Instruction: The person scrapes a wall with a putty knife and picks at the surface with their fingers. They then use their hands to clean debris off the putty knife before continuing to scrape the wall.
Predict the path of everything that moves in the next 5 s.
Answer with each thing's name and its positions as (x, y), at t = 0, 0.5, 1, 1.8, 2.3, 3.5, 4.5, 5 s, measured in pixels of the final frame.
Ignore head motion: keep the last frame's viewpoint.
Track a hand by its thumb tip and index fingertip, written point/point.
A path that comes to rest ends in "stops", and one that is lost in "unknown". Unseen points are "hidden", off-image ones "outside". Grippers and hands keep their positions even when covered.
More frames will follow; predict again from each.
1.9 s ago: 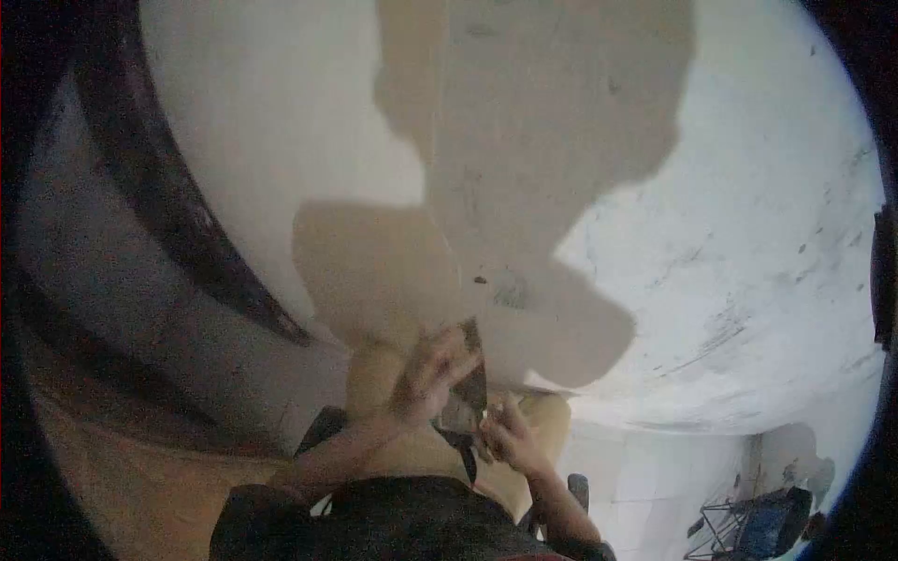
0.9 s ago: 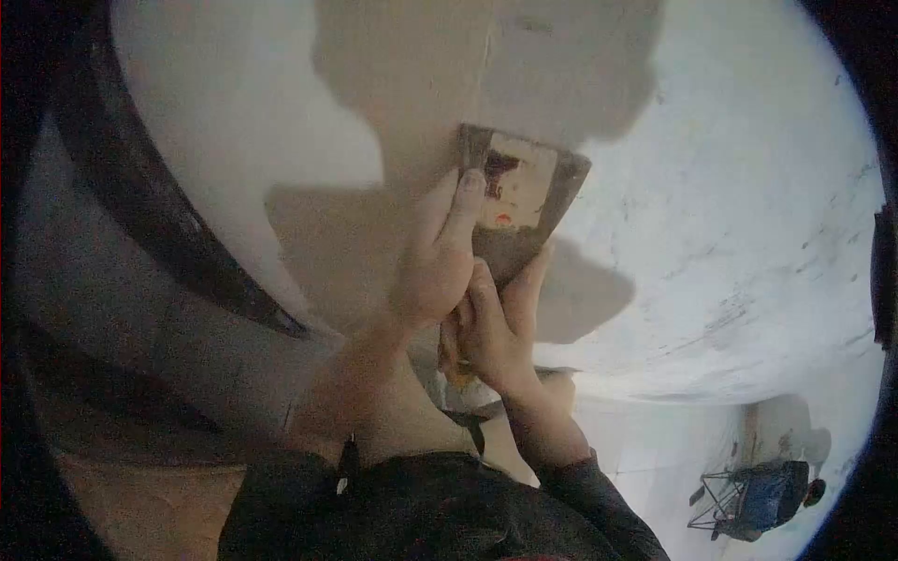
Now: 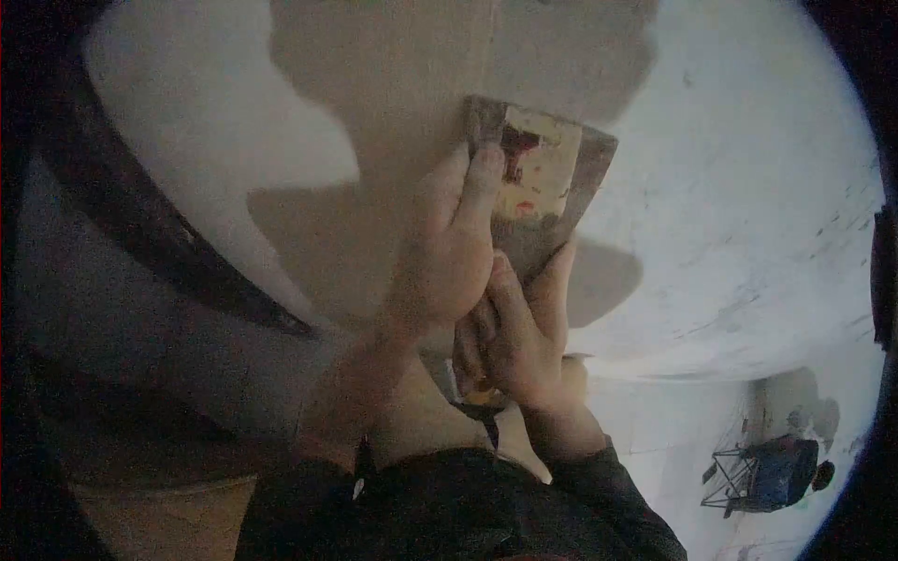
putty knife with yellow handle: (523, 222) (525, 231) (555, 230) (547, 201) (532, 242) (548, 379) (575, 410) (568, 412)
left hand: (498, 150)/(513, 155) (491, 154)/(516, 168) (541, 154)/(551, 166) (525, 114)/(543, 139) (514, 166)/(520, 164) (541, 365)/(536, 369) (555, 407)/(554, 366) (550, 410)/(561, 384)
right hand: (501, 252)/(528, 207) (495, 261)/(535, 213) (522, 272)/(556, 225) (514, 241)/(540, 200) (505, 278)/(537, 222) (533, 430)/(534, 390) (558, 478)/(549, 427) (555, 480)/(547, 428)

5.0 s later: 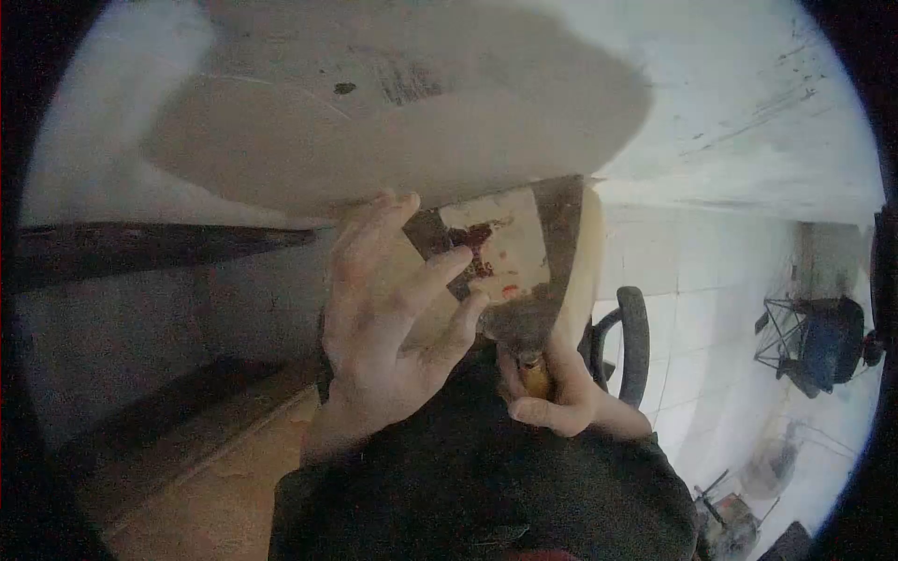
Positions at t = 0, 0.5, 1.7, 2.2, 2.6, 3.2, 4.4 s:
putty knife with yellow handle: (514, 296) (493, 289) (483, 292) (478, 290) (474, 284) stops
left hand: (469, 298)/(460, 253) (433, 308)/(435, 296) (441, 298)/(434, 290) (447, 295)/(447, 287) (451, 290)/(448, 281) (431, 282)/(439, 274) (440, 293)/(443, 276)
right hand: (510, 412)/(497, 318) (504, 415)/(483, 316) (500, 401)/(484, 303) (482, 400)/(485, 298) (474, 397)/(483, 292) (470, 398)/(475, 299) (460, 394)/(476, 307)

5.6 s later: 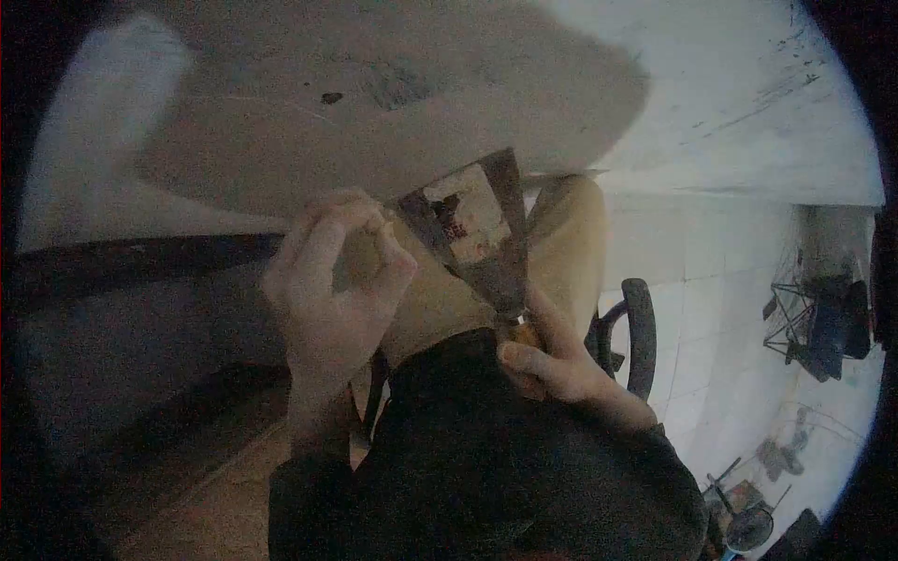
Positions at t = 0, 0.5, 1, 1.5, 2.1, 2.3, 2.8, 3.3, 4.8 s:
putty knife with yellow handle: (485, 252) (498, 255) (501, 256) (494, 260) (494, 271) (493, 273) (486, 271) (476, 282) (499, 293)
left hand: (389, 235)/(372, 216) (411, 265)/(422, 263) (349, 231)/(341, 193) (464, 256)/(426, 184) (451, 279)/(419, 198) (458, 276)/(421, 205) (456, 272)/(414, 206) (413, 236)/(407, 216) (434, 246)/(429, 228)
right hand: (501, 350)/(496, 293) (519, 360)/(501, 282) (516, 354)/(501, 277) (499, 362)/(492, 293) (500, 376)/(493, 288) (499, 382)/(494, 285) (487, 383)/(487, 282) (502, 328)/(476, 284) (513, 309)/(489, 277)

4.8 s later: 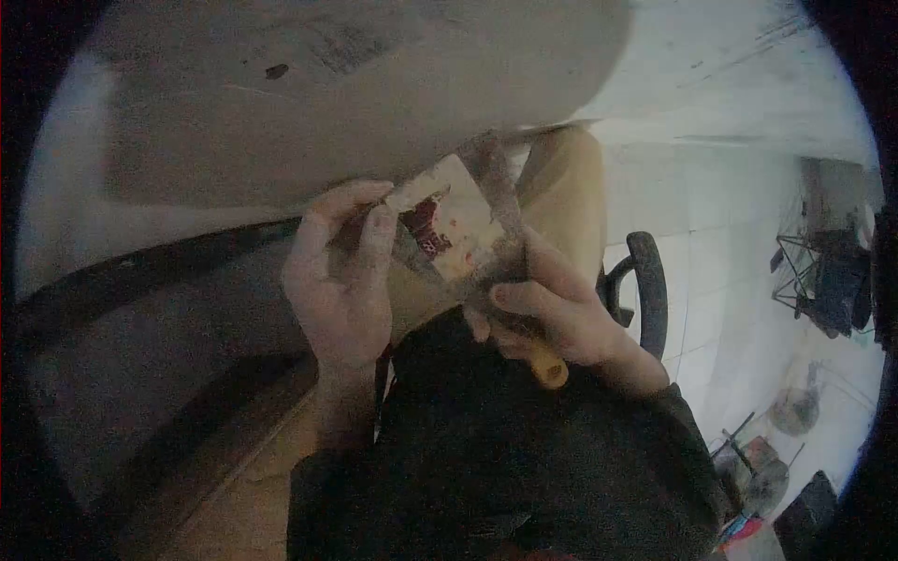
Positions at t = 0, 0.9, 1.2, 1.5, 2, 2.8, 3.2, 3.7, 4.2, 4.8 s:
putty knife with yellow handle: (474, 262) (475, 285) (478, 279) (484, 276) (505, 277) (537, 339) (528, 330) (538, 317) (576, 340) (576, 334)
left hand: (381, 211)/(375, 189) (375, 268)/(367, 245) (386, 265)/(377, 243) (392, 236)/(381, 216) (476, 300)/(487, 292) (487, 376)/(524, 352) (491, 352)/(527, 333) (484, 343)/(519, 329) (482, 351)/(512, 334) (488, 360)/(518, 351)
right hand: (494, 283)/(463, 243) (484, 298)/(485, 234) (483, 290)/(477, 238) (503, 288)/(482, 237) (570, 297)/(522, 232) (549, 258)/(509, 337) (560, 221)/(490, 262) (608, 188)/(499, 274) (706, 223)/(483, 275) (720, 186)/(541, 299)

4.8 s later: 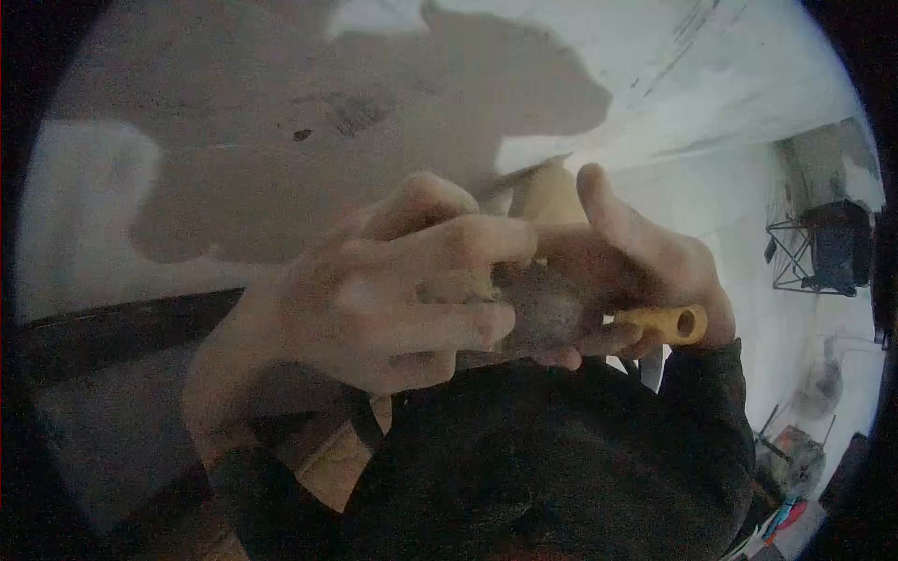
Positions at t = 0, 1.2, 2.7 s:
putty knife with yellow handle: (530, 302) (492, 348) (489, 336)
left hand: (468, 335)/(490, 325) (419, 380)/(435, 355) (421, 356)/(374, 317)
right hand: (594, 161)/(507, 290) (507, 264)/(503, 365) (520, 350)/(492, 290)

